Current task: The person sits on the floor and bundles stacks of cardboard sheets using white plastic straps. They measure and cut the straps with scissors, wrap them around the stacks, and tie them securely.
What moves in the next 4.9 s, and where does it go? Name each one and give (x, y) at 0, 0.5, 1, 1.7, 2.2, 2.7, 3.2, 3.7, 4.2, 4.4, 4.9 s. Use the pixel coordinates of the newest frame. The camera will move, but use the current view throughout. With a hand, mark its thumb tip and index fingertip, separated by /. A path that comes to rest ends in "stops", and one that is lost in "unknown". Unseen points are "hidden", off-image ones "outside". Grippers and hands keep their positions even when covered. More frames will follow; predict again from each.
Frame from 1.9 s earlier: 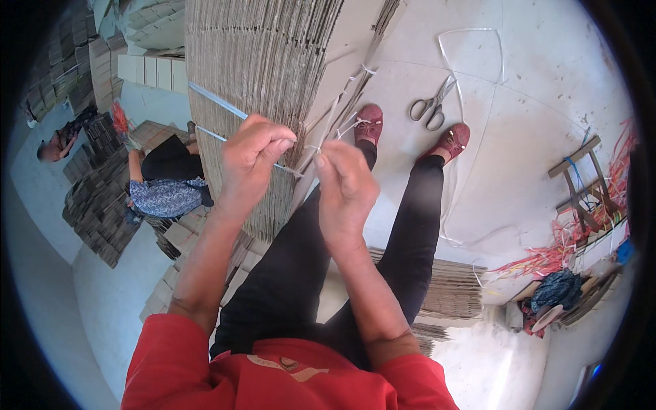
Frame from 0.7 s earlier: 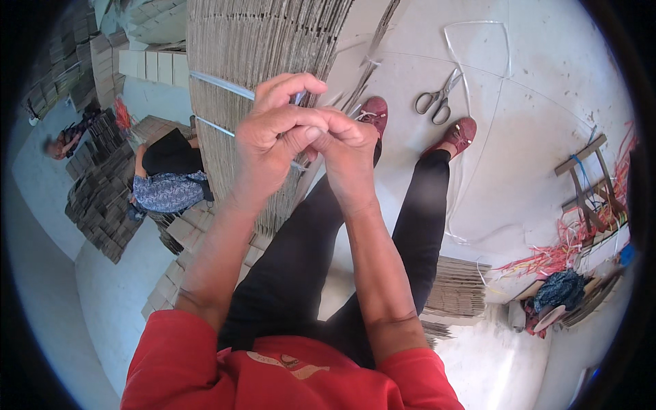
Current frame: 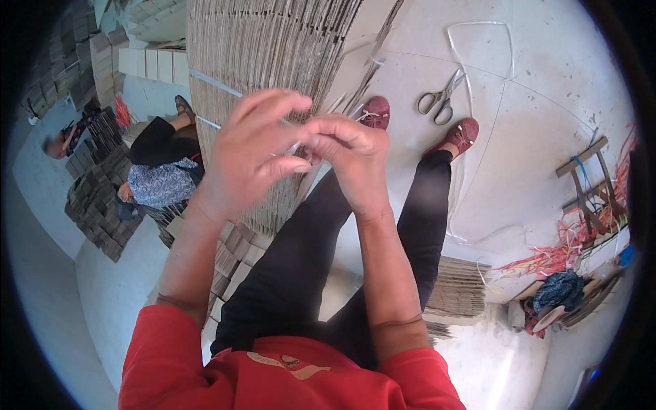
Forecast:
white plastic strap with knot: (295, 133) (290, 130) (289, 122) (302, 131) (312, 119) (302, 112) (303, 113) (301, 112) (297, 110) (295, 109) (300, 114)
left hand: (305, 152)/(302, 124) (293, 124)/(301, 134) (291, 124)/(298, 131) (272, 139)/(289, 116) (289, 104)/(287, 125) (287, 99)/(276, 113) (292, 100)/(281, 110) (290, 101)/(282, 112) (272, 85)/(263, 107) (266, 82)/(260, 103) (325, 162)/(314, 166)
right hand: (310, 138)/(305, 129) (310, 139)/(306, 126) (304, 133)/(305, 124) (324, 139)/(326, 128) (344, 120)/(337, 123) (340, 110)/(336, 118) (336, 122)/(338, 117) (332, 106)/(325, 118) (317, 112)/(328, 119) (319, 108)/(324, 118) (325, 103)/(322, 116)

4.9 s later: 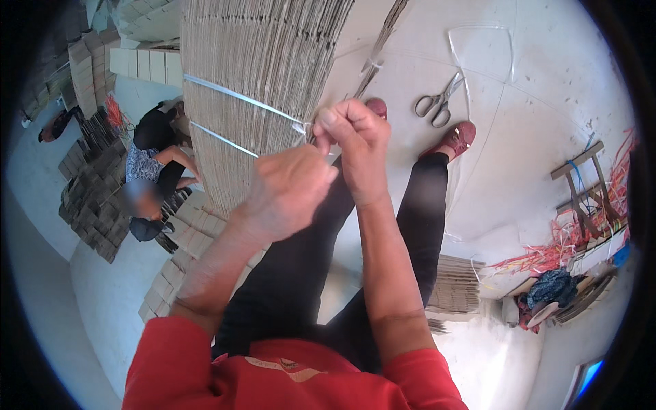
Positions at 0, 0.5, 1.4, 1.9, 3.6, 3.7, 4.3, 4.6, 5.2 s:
white plastic strap with knot: (300, 125) (309, 127) (321, 125) (324, 125) (325, 127) (326, 125) (321, 130) stops
left hand: (327, 175)/(316, 179) (369, 162)/(365, 163) (303, 133)/(318, 117) (317, 141)/(321, 131) (309, 135)/(313, 122) (310, 135)/(314, 120) (311, 131)/(315, 122) (309, 131)/(312, 124) (302, 125)/(306, 120)
right hand: (326, 114)/(323, 126) (321, 134)/(315, 122) (331, 123)/(343, 81) (329, 130)/(336, 86) (321, 127)/(327, 123) (321, 126)/(328, 123) (314, 128)/(329, 127) (314, 127)/(330, 128) (314, 136)/(326, 131)

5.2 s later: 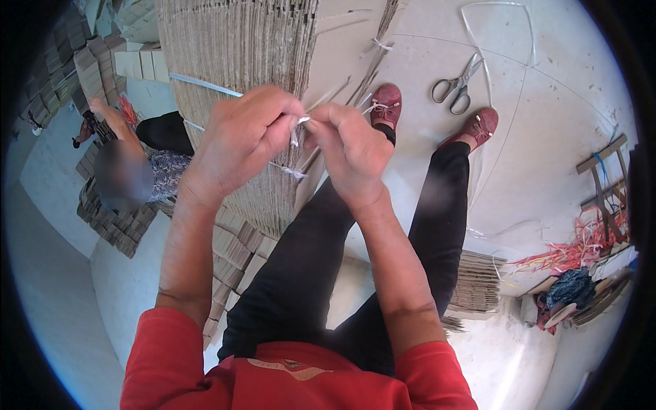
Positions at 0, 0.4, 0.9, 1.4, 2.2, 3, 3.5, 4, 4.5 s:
black-handled metal scissors: (458, 83) (458, 83) (458, 83) (458, 83) (448, 90) (537, 203) (571, 198) (560, 148) (597, 64)
white plastic strap with knot: (300, 121) (300, 116) (297, 116) (286, 120) stops
left hand: (290, 117)/(294, 111) (264, 113)/(268, 101) (277, 122)/(282, 112) (288, 185)/(283, 160) (386, 212)/(391, 192) (433, 310)/(431, 287) (553, 316)/(554, 302) (536, 296)/(530, 289) (516, 198)/(513, 191)
right hand: (308, 128)/(319, 122) (323, 123)/(325, 121) (332, 121)/(333, 119) (453, 123)/(453, 119) (452, 101)/(455, 103) (534, 218)/(535, 212) (578, 207)/(571, 199) (568, 174)/(561, 171) (600, 80)/(601, 82)

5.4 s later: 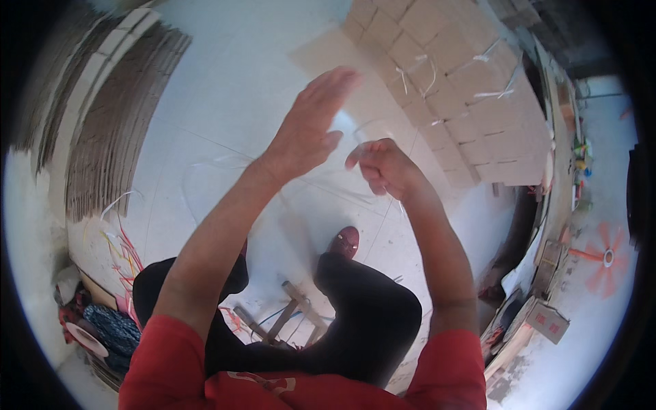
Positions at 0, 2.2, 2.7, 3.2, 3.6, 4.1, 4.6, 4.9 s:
black-handled metal scissors: hidden hidden hidden hidden (378, 290) (372, 287) (480, 259) outside
long white plastic strap: (343, 193) hidden hidden (306, 149) (231, 212) (221, 228) (263, 186) (279, 196)
left hand: (344, 126)/(359, 87) (239, 164)/(241, 135) unknown

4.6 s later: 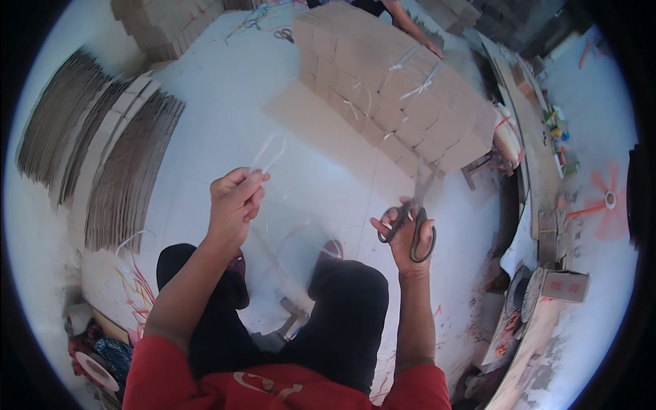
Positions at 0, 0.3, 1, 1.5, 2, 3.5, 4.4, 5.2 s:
black-handled metal scissors: (414, 208) (260, 315) (214, 375) (498, 260) (356, 320) outside outside hidden
long white plastic strap: (256, 220) (231, 261) (228, 289) (206, 297) (231, 299) (267, 321) (273, 267) (257, 263)
left hand: (259, 173)/(266, 180) (224, 201)/(237, 202) (228, 267)/(240, 267) (192, 251)/(202, 255) (216, 249)/(227, 254) (222, 254)/(238, 242) unknown
right hand: (420, 224)/(402, 203) (333, 313)/(280, 276) (315, 306)/(250, 300) (487, 256)/(485, 250) (351, 319)/(355, 320) (289, 251)/(279, 254) (272, 251)/(275, 260) (259, 252)/(263, 257)

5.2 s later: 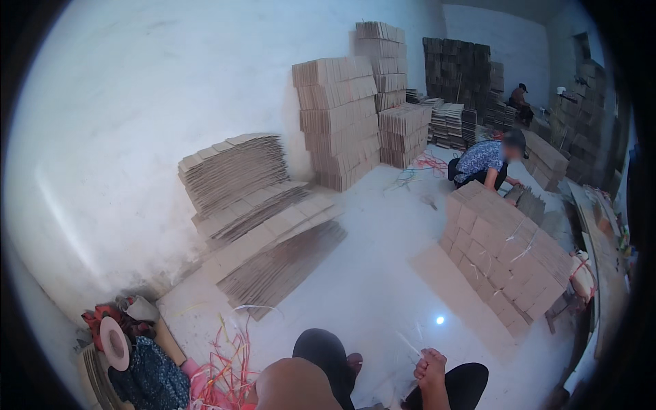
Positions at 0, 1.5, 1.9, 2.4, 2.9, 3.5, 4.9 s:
long white plastic strap: (418, 359) (436, 367) (437, 359) (434, 318) (429, 276) (411, 324) (380, 329)
left hand: (350, 354)/(346, 332) (439, 308)/(445, 295) (457, 321)/(459, 313) (420, 288)/(423, 303) (290, 206)/(298, 212) (323, 275)/(327, 280) (317, 316)/(305, 309)
right hand: (423, 351)/(424, 355) (461, 323)/(455, 327) (447, 333)/(446, 335) (439, 329)/(441, 329) (543, 295)/(542, 298) (499, 344)/(503, 353) (450, 342)/(451, 335)

